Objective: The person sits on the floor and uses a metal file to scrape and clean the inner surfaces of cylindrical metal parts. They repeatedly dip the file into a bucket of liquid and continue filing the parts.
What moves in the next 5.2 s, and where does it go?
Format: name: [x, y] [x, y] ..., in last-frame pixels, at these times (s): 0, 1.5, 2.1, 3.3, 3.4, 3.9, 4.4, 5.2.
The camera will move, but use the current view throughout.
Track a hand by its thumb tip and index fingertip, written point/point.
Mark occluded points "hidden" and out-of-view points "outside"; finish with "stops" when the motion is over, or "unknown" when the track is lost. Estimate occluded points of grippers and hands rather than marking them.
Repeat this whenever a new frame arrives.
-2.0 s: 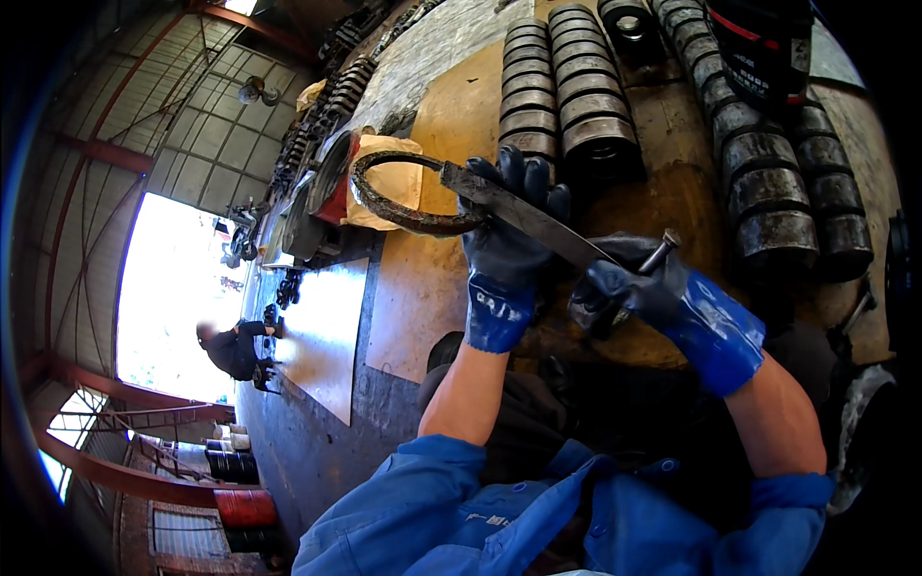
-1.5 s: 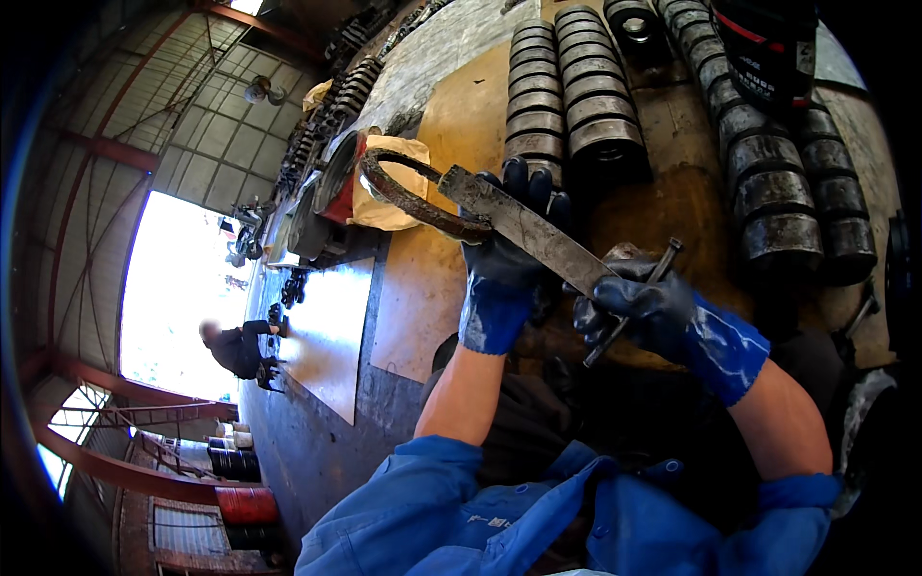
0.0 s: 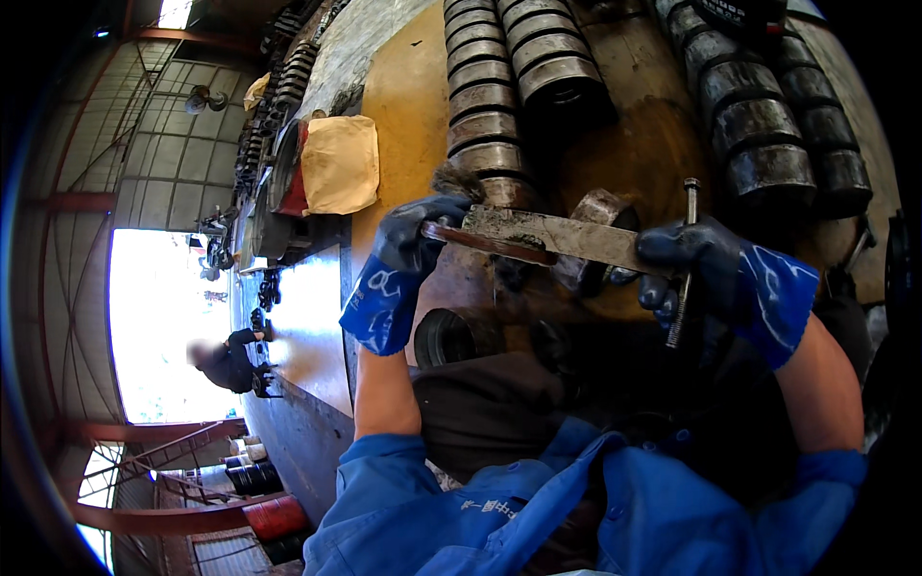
greasy metal ring: [490, 243] [553, 243] [549, 206] [523, 219] [531, 227] [545, 248] [555, 251] [523, 205]
flat metal file with long bolt: [573, 239] [626, 249] [655, 176] [634, 202] [620, 198] [604, 220] [609, 222] [624, 186]
left hand: [445, 219]/[455, 213] [535, 225]/[519, 230] [504, 210]/[512, 193] [495, 204]/[505, 213] [506, 211]/[513, 220] [528, 228]/[527, 234] [536, 231]/[532, 242] [506, 193]/[511, 194]
right hand: [645, 242]/[628, 267] [664, 246]/[648, 264] [723, 189]/[702, 213] [710, 246]/[684, 194] [706, 255]/[675, 199] [697, 242]/[655, 219] [690, 251]/[652, 219] [673, 218]/[649, 193]

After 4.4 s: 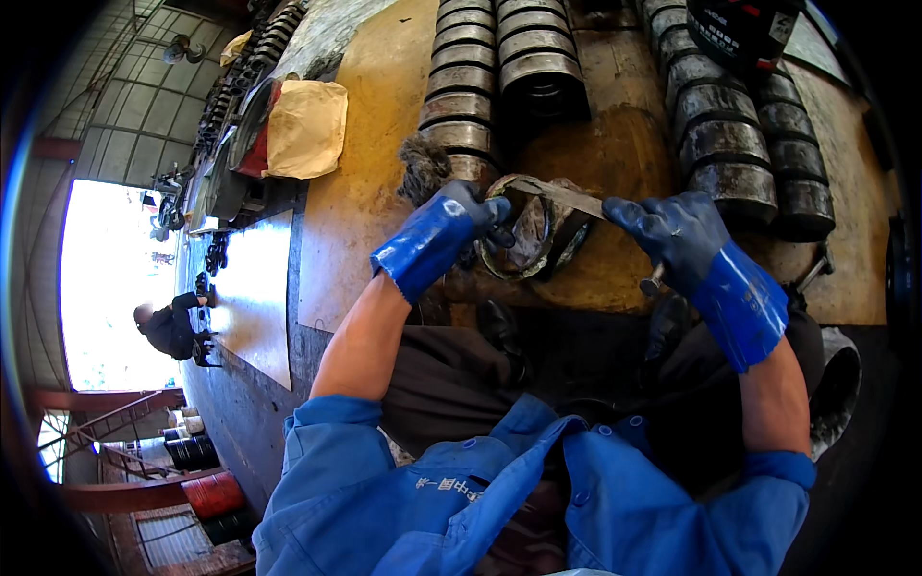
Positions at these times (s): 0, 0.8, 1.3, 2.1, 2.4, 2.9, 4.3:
greasy metal ring: [514, 228] [488, 179] [474, 156] [449, 122] [446, 110] [401, 99] [442, 128]
flat metal file with long bolt: [573, 200] [591, 172] [579, 169] [550, 188] [544, 189] [548, 155] [812, 400]
left hand: [499, 205]/[492, 216] [474, 165]/[478, 168] [455, 136]/[469, 133] [428, 119]/[448, 122] [420, 115]/[442, 116] [362, 110]/[389, 99] [401, 137]/[423, 116]
right hand: [648, 237]/[616, 202] [634, 206]/[614, 181] [616, 200]/[603, 187] [595, 212]/[588, 219] [591, 217]/[587, 224] [608, 190]/[587, 193] [795, 420]/[799, 421]

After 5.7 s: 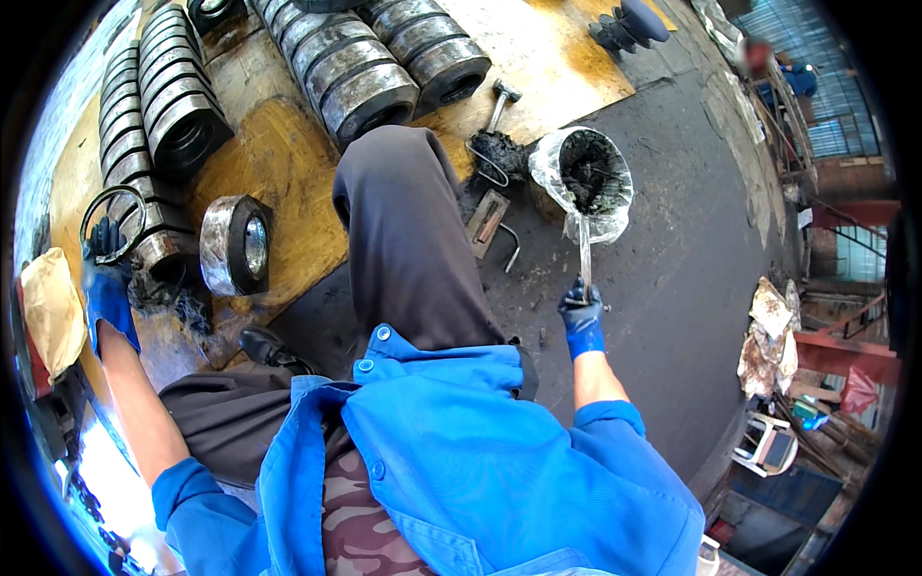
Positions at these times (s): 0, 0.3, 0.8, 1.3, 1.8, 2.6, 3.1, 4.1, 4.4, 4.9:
greasy metal ring: [112, 225] [122, 209] [112, 201] [132, 200] [161, 214] [142, 222] [134, 217] [100, 186] [102, 180] [83, 200]
flat metal file with long bolt: [585, 256] [618, 232] [281, 1] [195, 146] [163, 169] [183, 169] [192, 167] [164, 226] [162, 226] [160, 201]
left hand: [101, 241]/[106, 222] [118, 231]/[122, 213] [92, 225]/[104, 201] [109, 216]/[123, 205] [145, 210]/[156, 206] [118, 224]/[132, 218] [110, 221]/[125, 216] [88, 224]/[99, 202] [88, 222]/[100, 197] [64, 254]/[70, 226]
right hand: [594, 286]/[584, 277] [627, 266]/[616, 258] [350, 17]/[330, 27] [226, 135]/[217, 154] [202, 159]/[200, 171] [231, 172]/[212, 155] [230, 172]/[226, 166] [210, 217]/[199, 241] [210, 215]/[197, 241] [217, 179]/[200, 218]

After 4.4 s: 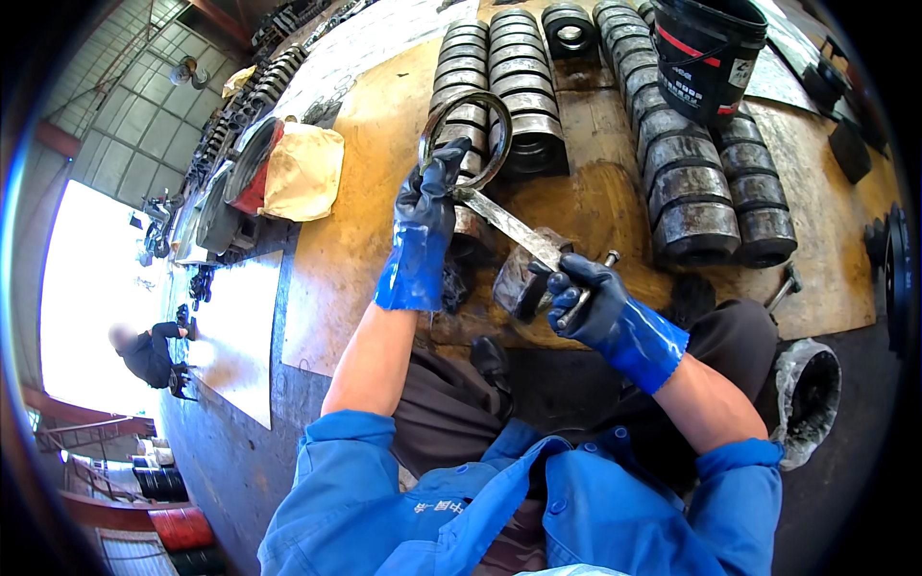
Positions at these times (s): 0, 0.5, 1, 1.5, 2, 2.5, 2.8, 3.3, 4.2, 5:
greasy metal ring: [467, 141] [433, 139] [426, 138] [422, 136] [428, 138] [454, 154] [485, 166] [451, 173] [442, 189] [441, 181]
flat metal file with long bolt: [516, 230] [527, 210] [523, 222] [540, 195] [543, 204] [554, 182] [570, 181] [840, 236] [797, 352] [808, 375]
left hand: [434, 164]/[455, 152] [383, 163]/[405, 148] [378, 165]/[393, 150] [378, 164]/[390, 151] [381, 165]/[397, 152] [399, 166]/[424, 160] [429, 166]/[455, 165] [409, 172]/[432, 165] [404, 184]/[424, 177] [405, 176]/[427, 167]
right hand: [567, 258]/[541, 268] [592, 236]/[556, 253] [589, 243]/[555, 248] [609, 226]/[568, 244] [601, 230]/[562, 248] [617, 215]/[578, 231] [629, 215]/[591, 229] [846, 238]/[827, 219] [780, 357]/[787, 359] [807, 386]/[796, 381]

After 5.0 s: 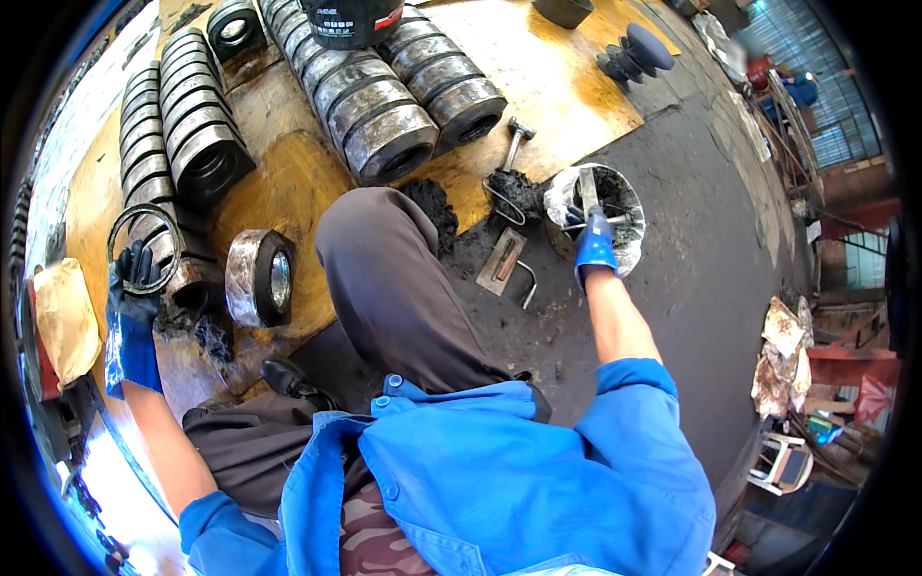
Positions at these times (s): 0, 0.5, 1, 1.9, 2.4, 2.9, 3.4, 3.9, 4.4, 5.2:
greasy metal ring: [144, 249] [164, 239] [148, 228] [158, 232] [176, 206] [170, 180] [164, 201] [168, 218] [160, 202] [182, 247]
flat metal file with long bolt: [589, 197] [573, 242] outside [192, 176] [206, 179] [185, 184] [191, 192] [197, 207] [193, 208] [206, 200]
left hand: [116, 265]/[128, 245] [129, 254]/[142, 236] [128, 253]/[141, 229] [140, 244]/[152, 231] [160, 233]/[174, 218] [173, 256]/[169, 234] [120, 167]/[113, 171] [173, 181]/[153, 195] [149, 179]/[147, 197] [160, 257]/[166, 255]
right hand: [594, 207]/[579, 209] [573, 262]/[565, 252] [493, 40]/[458, 37] [245, 157]/[239, 186] [241, 168]/[238, 187] [230, 178]/[223, 190] [229, 187]/[224, 198] [232, 215]/[224, 208] [261, 211]/[238, 199] [267, 210]/[250, 195]

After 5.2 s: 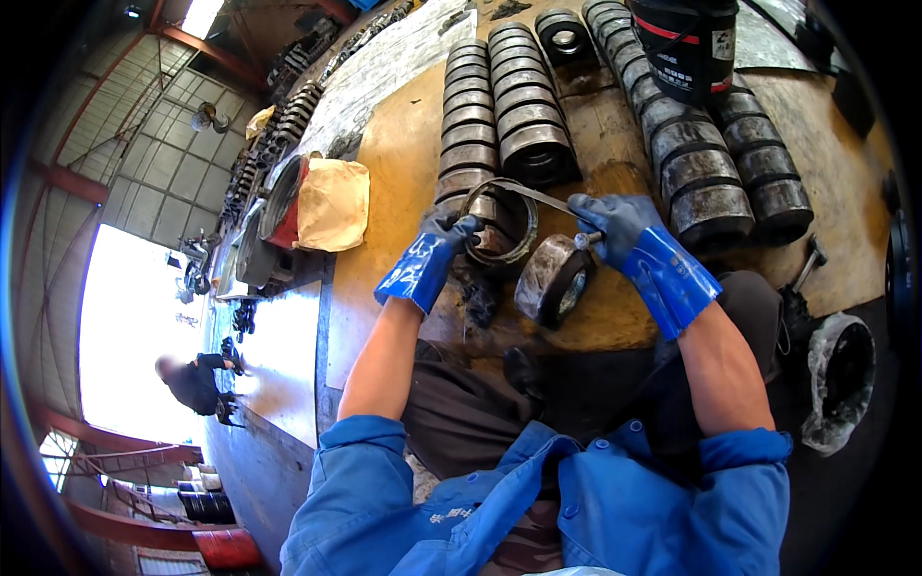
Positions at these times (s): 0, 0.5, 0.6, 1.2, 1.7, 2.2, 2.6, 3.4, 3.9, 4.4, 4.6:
greasy metal ring: [498, 222] [476, 208] [472, 203] [461, 185] [445, 174] [439, 161] [405, 159] [398, 164] [407, 164] [420, 166] [427, 171]
flat metal file with long bolt: [542, 197] [550, 199] [549, 199] [546, 202] [531, 210] [523, 218] [513, 207] [508, 206] [513, 198] [520, 182] [523, 181]
left hand: [475, 219]/[479, 219] [456, 216]/[461, 210] [452, 214]/[458, 207] [444, 208]/[450, 203] [432, 203]/[441, 197] [422, 200]/[431, 190] [388, 193]/[398, 177] [381, 201]/[392, 183] [385, 200]/[398, 182] [387, 200]/[408, 183] [391, 200]/[410, 188]
right hand: [595, 233]/[584, 213] [592, 222]/[590, 224] [589, 220]/[591, 227] [580, 219]/[577, 229] [568, 227]/[560, 239] [559, 234]/[547, 249] [564, 222]/[549, 240] [564, 225]/[545, 240] [566, 219]/[547, 234] [575, 204]/[555, 220] [578, 201]/[559, 216]

